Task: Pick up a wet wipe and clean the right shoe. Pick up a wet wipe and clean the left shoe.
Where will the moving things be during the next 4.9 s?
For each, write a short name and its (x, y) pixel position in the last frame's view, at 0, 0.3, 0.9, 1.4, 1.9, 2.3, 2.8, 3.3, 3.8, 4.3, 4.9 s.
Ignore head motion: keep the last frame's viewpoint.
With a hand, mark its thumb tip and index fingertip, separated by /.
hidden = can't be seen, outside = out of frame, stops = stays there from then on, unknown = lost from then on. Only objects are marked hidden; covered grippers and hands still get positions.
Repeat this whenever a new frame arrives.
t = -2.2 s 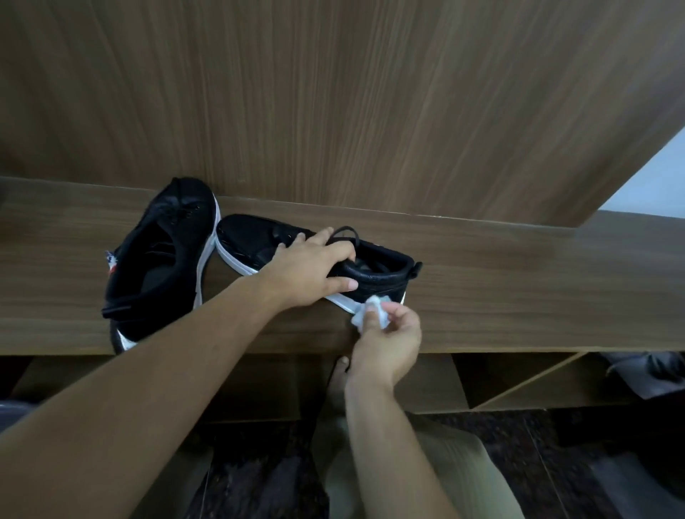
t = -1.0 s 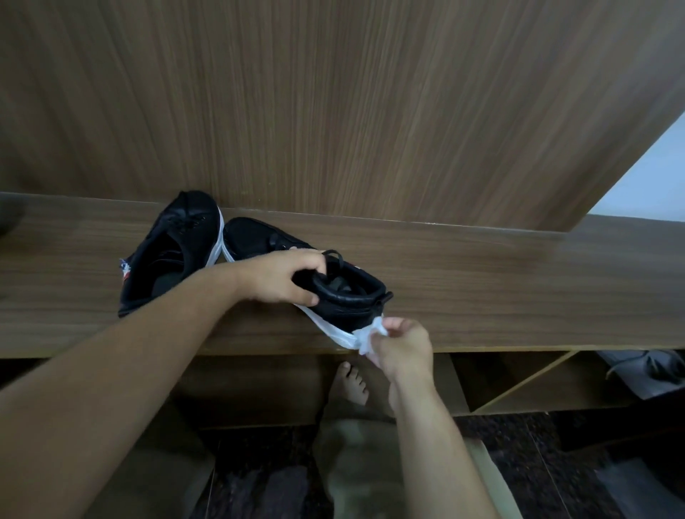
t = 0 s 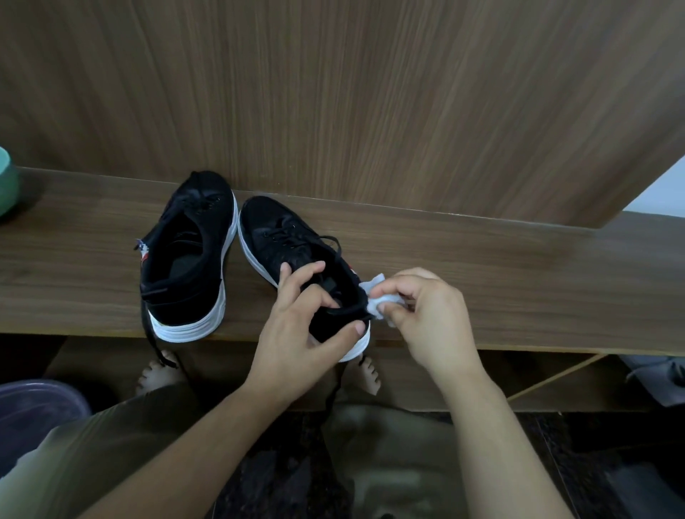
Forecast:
black sneaker with white sole: (304, 274) (304, 273) (315, 278) (318, 278) (310, 278) (303, 271) (341, 268) (361, 278) stops
black sneaker with white sole: (189, 257) (189, 257) (189, 257) (189, 257) (189, 257) (176, 250) (225, 273) (251, 283) (240, 282) (218, 283) (248, 290)
crumpled white wet wipe: (379, 296) (358, 309) (356, 288) (367, 283) (381, 268) (319, 311) (376, 299) (285, 203) (252, 201) (229, 138) (303, 223)
left hand: (359, 326)/(338, 315) (362, 335)/(336, 318) (338, 346)/(327, 319) (339, 341)/(319, 252) (140, 263)/(147, 241) (201, 292)/(175, 262) (256, 334)/(238, 315) (219, 305)/(216, 311) (129, 225)/(138, 233) (186, 129)/(183, 141) (237, 219)/(247, 212)
right hand: (380, 303)/(365, 295) (362, 320)/(345, 315) (352, 292)/(343, 284) (365, 277)/(355, 265) (395, 259)/(386, 242) (278, 319)/(302, 291) (352, 296)/(375, 298) (249, 211)/(268, 216) (218, 195)/(219, 195) (185, 144)/(184, 142) (269, 230)/(264, 220)

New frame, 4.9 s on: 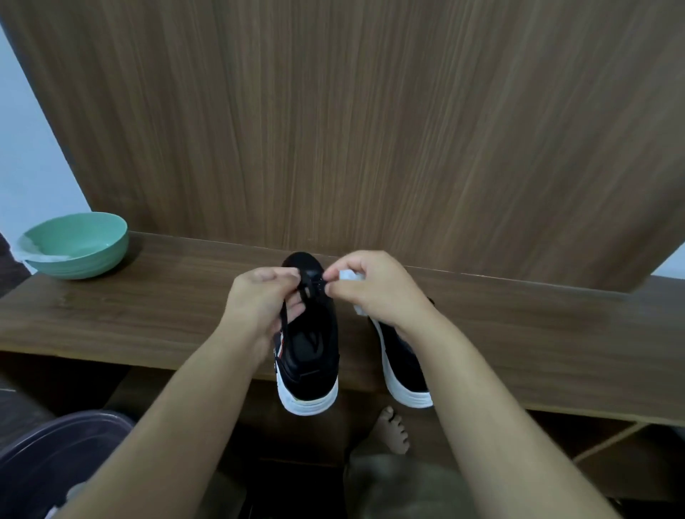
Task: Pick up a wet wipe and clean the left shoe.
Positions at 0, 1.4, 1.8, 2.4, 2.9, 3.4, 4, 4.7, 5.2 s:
black sneaker with white sole: (307, 334) (309, 328) (307, 328) (310, 326) (310, 324) (310, 323) (311, 314) (297, 307) (291, 311)
crumpled white wet wipe: (351, 282) (363, 341) (352, 346) (356, 335) (363, 333) (362, 334) (354, 317) (276, 345) (316, 333)
left hand: (300, 278)/(308, 272) (281, 324)/(299, 302) (299, 329)/(303, 316) (337, 357)/(325, 362) (322, 342)/(326, 342) (338, 356)/(323, 344) (289, 329)/(290, 337) (249, 331)/(260, 334) (255, 325)/(251, 331)
right hand: (325, 287)/(321, 279) (345, 335)/(337, 326) (350, 315)/(343, 318) (366, 317)/(354, 309) (372, 318)/(360, 310) (370, 319)/(359, 311) (358, 316)/(352, 293) (286, 355)/(272, 350) (318, 331)/(309, 319)

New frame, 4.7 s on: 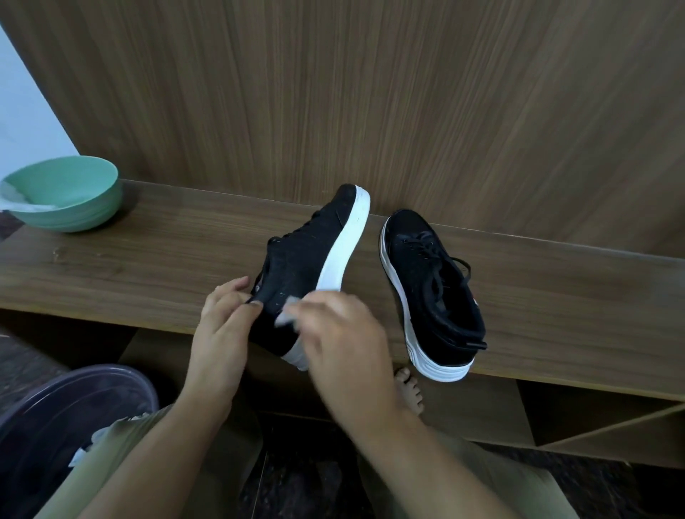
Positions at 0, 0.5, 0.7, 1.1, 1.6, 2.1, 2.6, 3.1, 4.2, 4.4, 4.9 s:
black sneaker with white sole: (310, 270) (304, 274) (300, 271) (312, 260) (309, 267) (315, 275) (308, 275) (313, 272) (302, 280) (286, 296) (283, 286)
crumpled white wet wipe: (287, 314) (332, 300) (272, 363) (326, 272) (361, 236) (400, 228) (401, 220) (377, 234) (386, 271) (345, 308) (335, 311)
left hand: (256, 295)/(269, 300) (263, 288)/(258, 295) (250, 280)/(241, 283) (299, 284)/(279, 272) (282, 269)/(268, 273) (254, 277)/(248, 284) (253, 278)/(237, 288) (256, 281)/(235, 292) (221, 265)/(226, 235) (223, 269)/(231, 245) (297, 290)/(234, 235)
right hand: (298, 326)/(282, 319) (334, 297)/(324, 283) (290, 362)/(268, 356) (335, 281)/(326, 262) (367, 235)/(354, 219) (408, 244)/(398, 224) (416, 242)/(403, 221) (392, 250)/(376, 228) (401, 279)/(382, 261) (357, 306)/(342, 294) (335, 304)/(329, 303)

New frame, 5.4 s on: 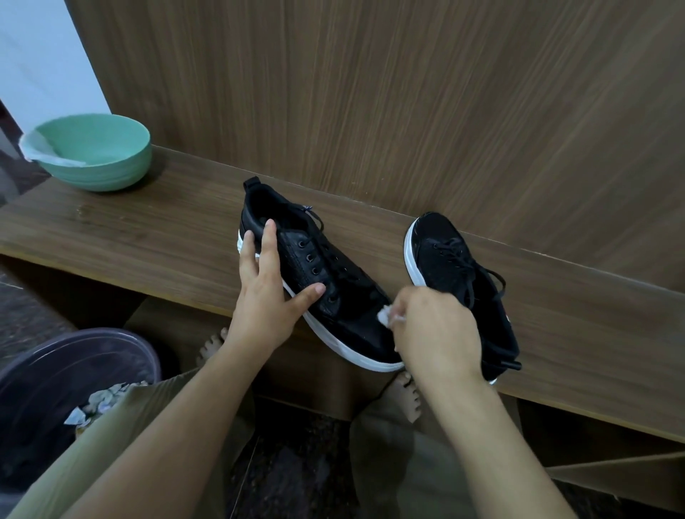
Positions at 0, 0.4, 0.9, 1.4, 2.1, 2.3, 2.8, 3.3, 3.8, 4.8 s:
black sneaker with white sole: (319, 278) (318, 278) (323, 280) (327, 278) (334, 277) (333, 277) (336, 274) (342, 261) (343, 265) (320, 257)
crumpled white wet wipe: (387, 316) (323, 253) (357, 292) (385, 301) (402, 371) (404, 336) (375, 333) (345, 324) (366, 286) (366, 308)
left hand: (323, 284)/(270, 216) (324, 290)/(289, 218) (324, 287)/(286, 216) (318, 277)/(302, 221) (359, 365)/(320, 261) (361, 367)/(322, 263) (371, 352)/(319, 261) (351, 352)/(330, 264) (351, 370)/(331, 262) (349, 284)/(322, 215)
right hand: (398, 306)/(391, 303) (338, 259)/(324, 247) (366, 293)/(347, 290) (398, 299)/(387, 276) (408, 361)/(398, 358) (415, 342)/(398, 331) (370, 336)/(366, 327) (356, 338)/(343, 327) (371, 304)/(360, 279) (374, 308)/(357, 291)

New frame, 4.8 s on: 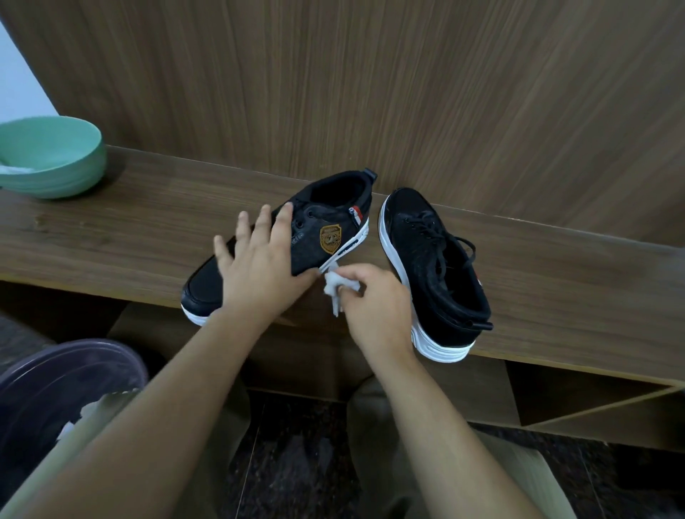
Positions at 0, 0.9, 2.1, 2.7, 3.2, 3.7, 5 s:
black sneaker with white sole: (289, 242) (285, 248) (286, 248) (283, 250) (283, 251) (276, 266) (285, 257)
crumpled white wet wipe: (338, 287) (340, 233) (323, 239) (308, 241) (303, 251) (361, 226) (283, 305)
left hand: (321, 266)/(286, 199) (292, 211)/(284, 196) (289, 211)/(282, 197) (291, 214)/(285, 200) (291, 214)/(285, 199) (270, 220)/(308, 216) (272, 272)/(276, 246)
right hand: (347, 286)/(329, 271) (340, 246)/(335, 232) (314, 248)/(321, 230) (324, 265)/(305, 252) (324, 274)/(309, 260) (377, 225)/(360, 215) (288, 342)/(289, 347)

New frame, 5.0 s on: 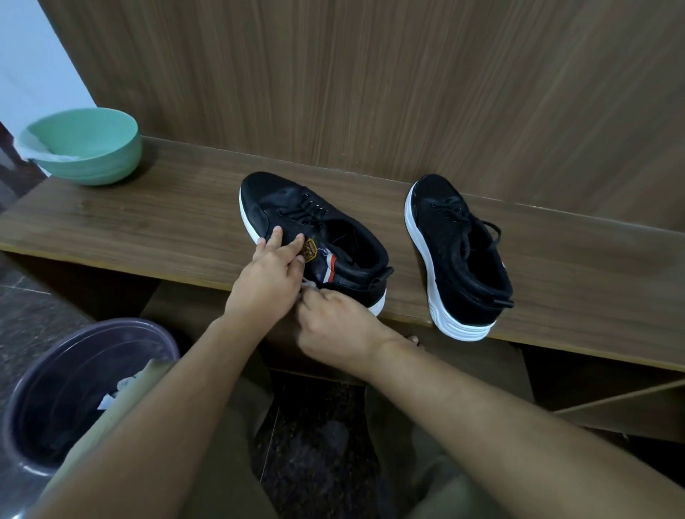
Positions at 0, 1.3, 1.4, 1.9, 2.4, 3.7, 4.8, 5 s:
black sneaker with white sole: (310, 241) (315, 238) (321, 240) (332, 238) (325, 236) (329, 251) stops
crumpled white wet wipe: (309, 286) (393, 285) (391, 265) (396, 274) (356, 271) (340, 229) (359, 262) (364, 250)
left hand: (298, 254)/(302, 230) (379, 273)/(369, 286) (373, 269)/(368, 286) (382, 294)/(364, 293) (369, 299)/(344, 279) (324, 254)/(315, 205) (321, 257)/(328, 207) (324, 257)/(324, 205)
right hand: (315, 320)/(315, 325) (386, 288)/(387, 268) (387, 273)/(384, 256) (395, 281)/(388, 265) (374, 288)/(358, 272) (358, 236)/(338, 224) (380, 258)/(352, 254) (385, 250)/(360, 242)

